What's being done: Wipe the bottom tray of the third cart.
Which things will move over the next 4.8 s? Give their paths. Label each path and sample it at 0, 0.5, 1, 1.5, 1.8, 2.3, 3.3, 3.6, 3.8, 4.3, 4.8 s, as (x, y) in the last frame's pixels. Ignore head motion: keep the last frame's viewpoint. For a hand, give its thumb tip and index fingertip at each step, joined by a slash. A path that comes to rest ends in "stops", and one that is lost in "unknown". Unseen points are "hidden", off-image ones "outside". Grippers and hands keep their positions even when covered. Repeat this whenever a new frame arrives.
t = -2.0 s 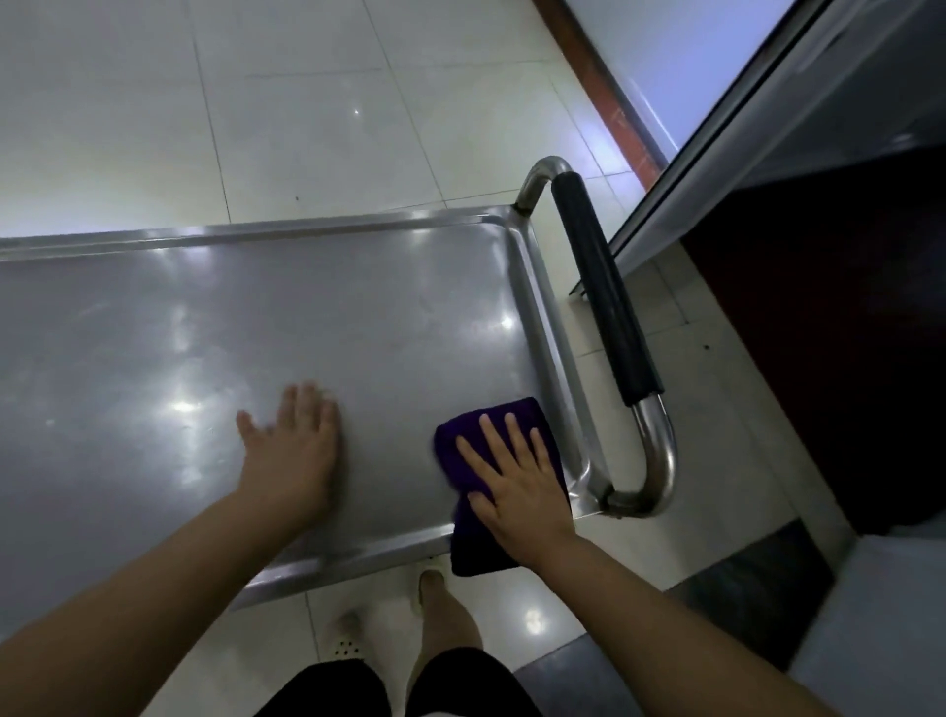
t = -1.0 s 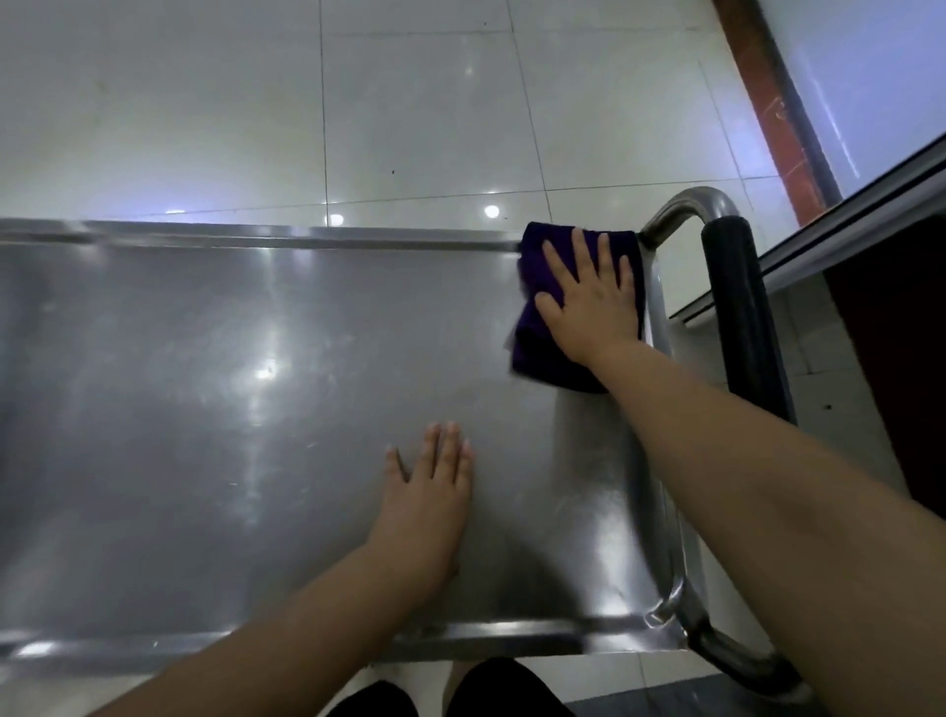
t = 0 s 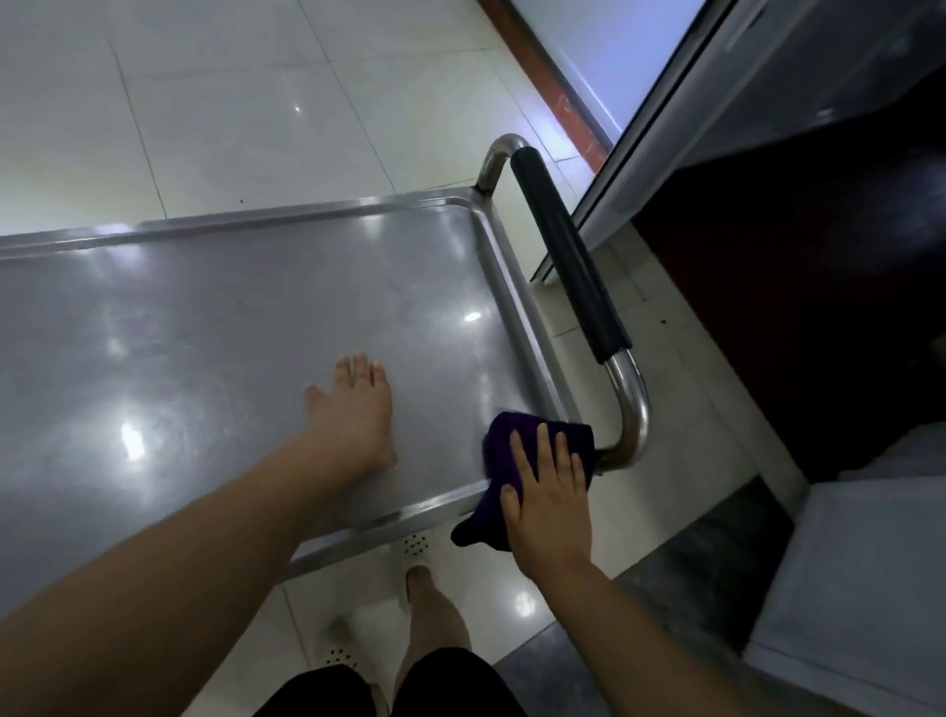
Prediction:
purple cleaning cloth: (532, 473) (513, 354) (463, 231) (408, 280) (422, 264) (249, 265) (484, 276) (386, 298) (288, 306) (266, 358) (479, 308)
left hand: (392, 458)/(373, 358) (392, 443)/(375, 348) (388, 435)/(374, 344) (314, 391)/(305, 310) (162, 402)/(139, 304) (139, 401)/(107, 310) (182, 396)/(156, 298) (176, 396)/(146, 301) (174, 400)/(142, 305) (173, 400)/(145, 304) (177, 408)/(153, 312)
right hand: (511, 487)/(518, 442) (491, 333)/(498, 292) (440, 219)/(450, 182) (383, 270)/(372, 229) (397, 244)/(415, 208) (207, 249)/(227, 202) (460, 265)/(471, 226) (356, 281)/(378, 240) (248, 292)/(263, 245) (230, 362)/(217, 317) (455, 303)/(450, 261)

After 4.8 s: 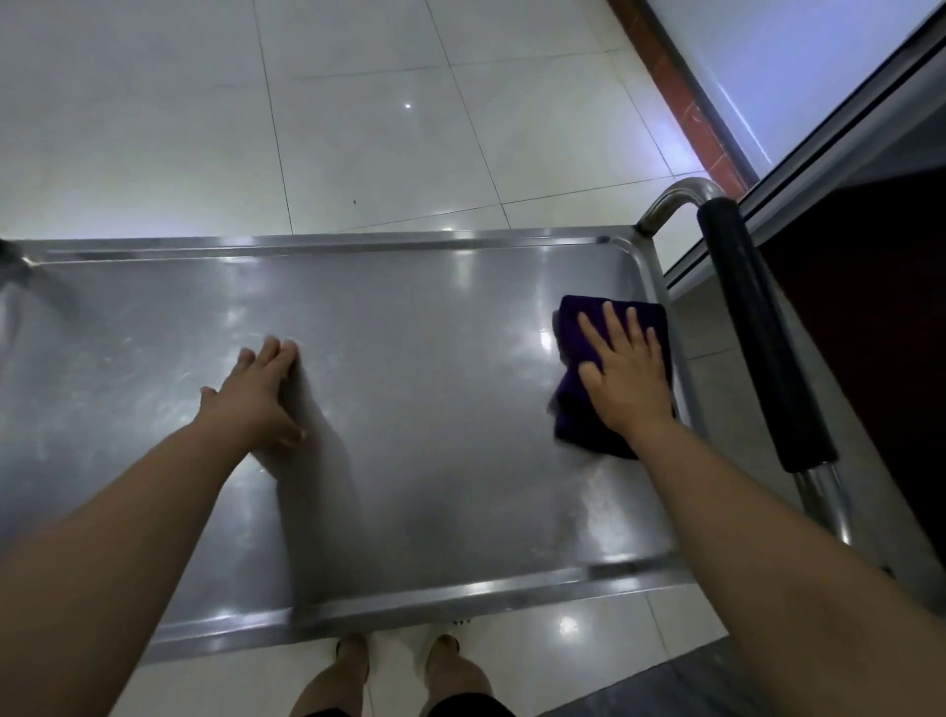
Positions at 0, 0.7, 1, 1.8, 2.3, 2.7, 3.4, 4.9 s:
purple cleaning cloth: (613, 373) (475, 423) (456, 428) (510, 455) (596, 506) (361, 552) (674, 561) outside
left hand: (299, 441)/(288, 340) (285, 445)/(278, 386) (240, 550)/(242, 460) (253, 550)/(261, 460) (259, 548)/(269, 460) (256, 548)/(265, 463) (270, 558)/(281, 466) outside
right hand: (588, 365)/(584, 314) (441, 404)/(468, 354) (420, 407)/(449, 358) (477, 446)/(478, 393) (568, 480)/(597, 434) (307, 552)/(313, 486) (643, 568)/(645, 508) outside

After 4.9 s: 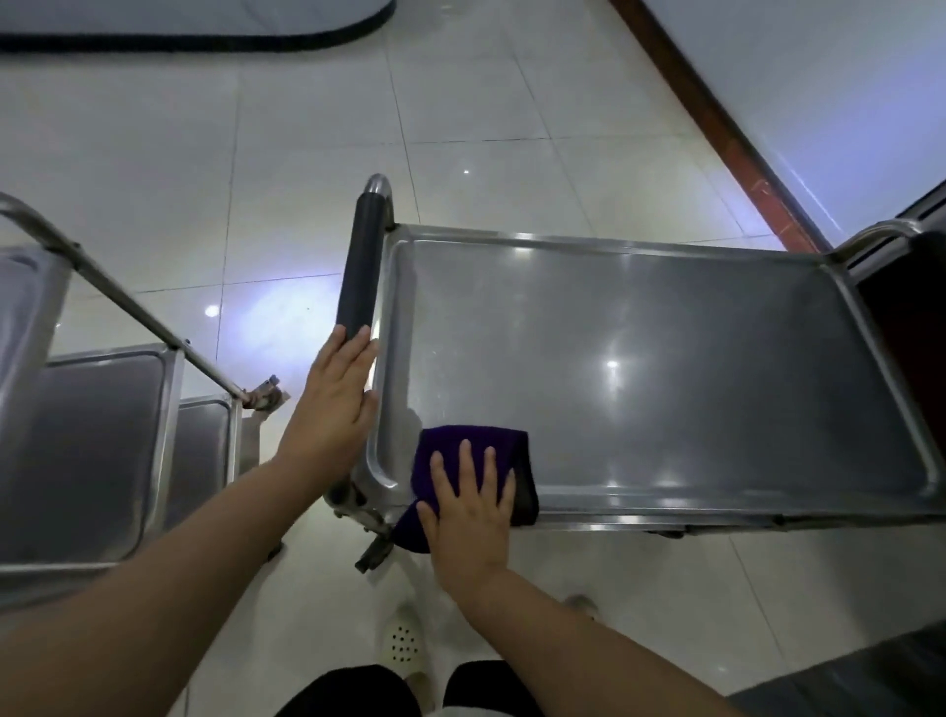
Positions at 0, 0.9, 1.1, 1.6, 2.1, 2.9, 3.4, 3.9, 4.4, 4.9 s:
purple cleaning cloth: (470, 482) (679, 463) (636, 454) (436, 425) (616, 398) (543, 339) (459, 342) (653, 328) (485, 307) (520, 291)
left hand: (374, 381)/(373, 331) (364, 370)/(382, 337) (363, 367)/(377, 335) (374, 363)/(383, 339) (408, 290)/(411, 282) (394, 269)/(400, 265) (384, 289)/(397, 272) (379, 293)/(392, 277) (380, 284)/(390, 278) (381, 271)/(394, 269)
right hand: (424, 504)/(440, 477) (653, 441)/(674, 409) (603, 422)/(637, 397) (387, 420)/(398, 372) (592, 380)/(595, 340) (508, 323)/(520, 298) (427, 339)/(422, 307) (629, 315)/(641, 288) (453, 299)/(461, 267) (492, 284)/(490, 255)

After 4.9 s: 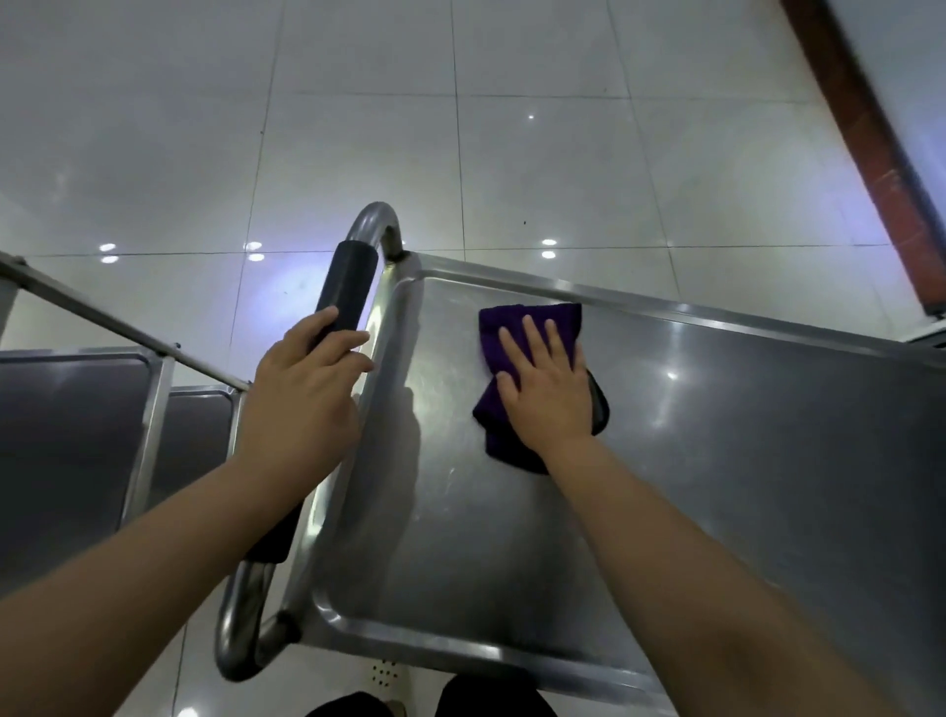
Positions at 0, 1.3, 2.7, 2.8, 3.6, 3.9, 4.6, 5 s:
purple cleaning cloth: (538, 384) (438, 317) (295, 339) (235, 343) (429, 338) (620, 330) (730, 422) (540, 557)
three-tier steel cart with black handle grips: (658, 480) (622, 463) (467, 452) (448, 447) (489, 448) (481, 435) (474, 440) (457, 433)
left hand: (334, 387)/(358, 374) (340, 389)/(349, 367) (82, 434)/(85, 390) (53, 428)/(60, 394) (388, 456)/(365, 382) (424, 467)/(392, 392) (442, 505)/(405, 409) (413, 524)/(384, 456)
right hand: (503, 372)/(506, 328) (402, 310)/(404, 268) (245, 327)/(256, 282) (180, 332)/(188, 288) (399, 321)/(400, 280) (599, 312)/(603, 273) (705, 396)/(728, 359) (487, 556)/(507, 486)

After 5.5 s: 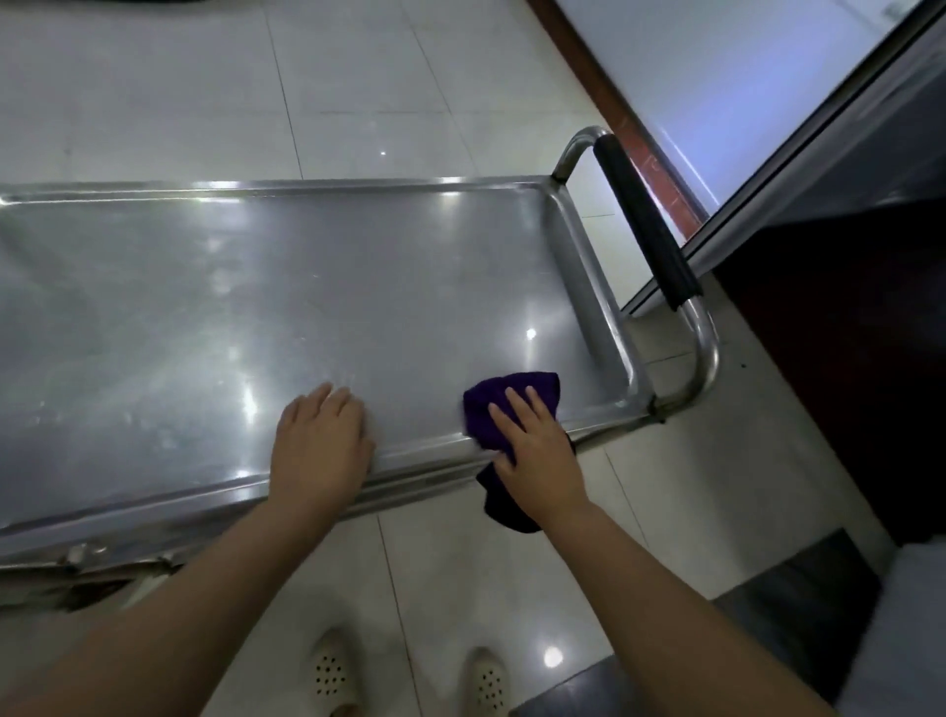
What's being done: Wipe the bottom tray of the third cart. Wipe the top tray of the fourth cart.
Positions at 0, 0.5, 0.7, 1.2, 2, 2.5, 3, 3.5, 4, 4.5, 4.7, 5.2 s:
purple cleaning cloth: (514, 441) (609, 417) (587, 410) (401, 448) outside (150, 499) (507, 426) (599, 454) (532, 453) (515, 412) (507, 379) (494, 401)
three-tier steel cart with black handle grips: (266, 333) (318, 362) stops
left hand: (363, 435)/(357, 413) (421, 494)/(418, 449) (407, 503)/(413, 450) (276, 582)/(293, 531) outside (6, 711)/(32, 657) (424, 575)/(436, 538) (484, 530)/(493, 507) (433, 452)/(426, 437) (444, 458)/(422, 415) (446, 457)/(421, 416) (456, 488)/(439, 418)
right hand: (496, 449)/(492, 399) (588, 457)/(600, 393) (555, 447)/(575, 394) (380, 492)/(373, 432) outside (173, 548)/(83, 494) (504, 462)/(482, 417) (585, 474)/(591, 450) (529, 457)/(526, 429) (491, 407)/(502, 379) (481, 372)/(493, 349) (473, 400)/(472, 371)

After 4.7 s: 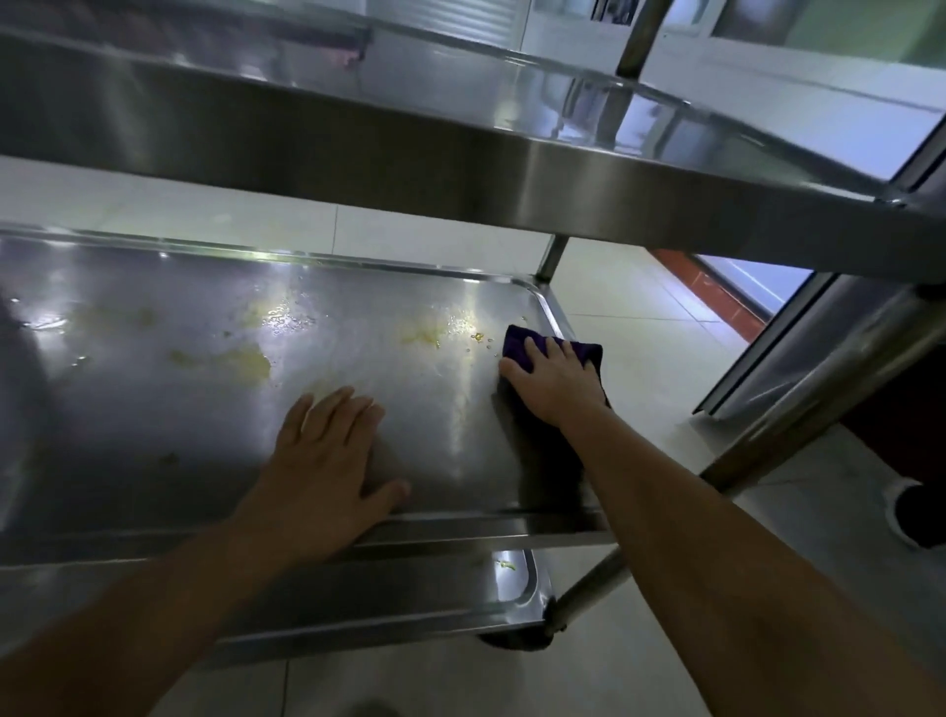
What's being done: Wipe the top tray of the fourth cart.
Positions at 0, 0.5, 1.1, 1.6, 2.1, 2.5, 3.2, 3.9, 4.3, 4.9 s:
purple cleaning cloth: (553, 387) (529, 415) (494, 471) (480, 362) (409, 473) (386, 460) (402, 355) (326, 409) (345, 321) (240, 432)
three-tier steel cart with black handle grips: (251, 362) (251, 362) (251, 362) (215, 384) (194, 389) (186, 386) (210, 366) (202, 371) (220, 364) (241, 378)
left hand: (413, 481)/(381, 408) (421, 551)/(413, 406) (326, 552)/(294, 459) (328, 540)/(304, 446) (317, 557)/(302, 398) (139, 587)/(199, 399) (220, 533)/(214, 373) (246, 530)/(226, 371) (96, 518)/(108, 400) (101, 555)/(109, 382)
right hand: (506, 360)/(530, 339) (488, 403)/(491, 360) (455, 480)/(444, 424) (447, 352)/(449, 322) (375, 493)/(353, 439) (367, 481)/(333, 442) (368, 351)/(366, 316) (308, 424)/(277, 384) (313, 312)/(310, 292) (218, 456)/(179, 431)

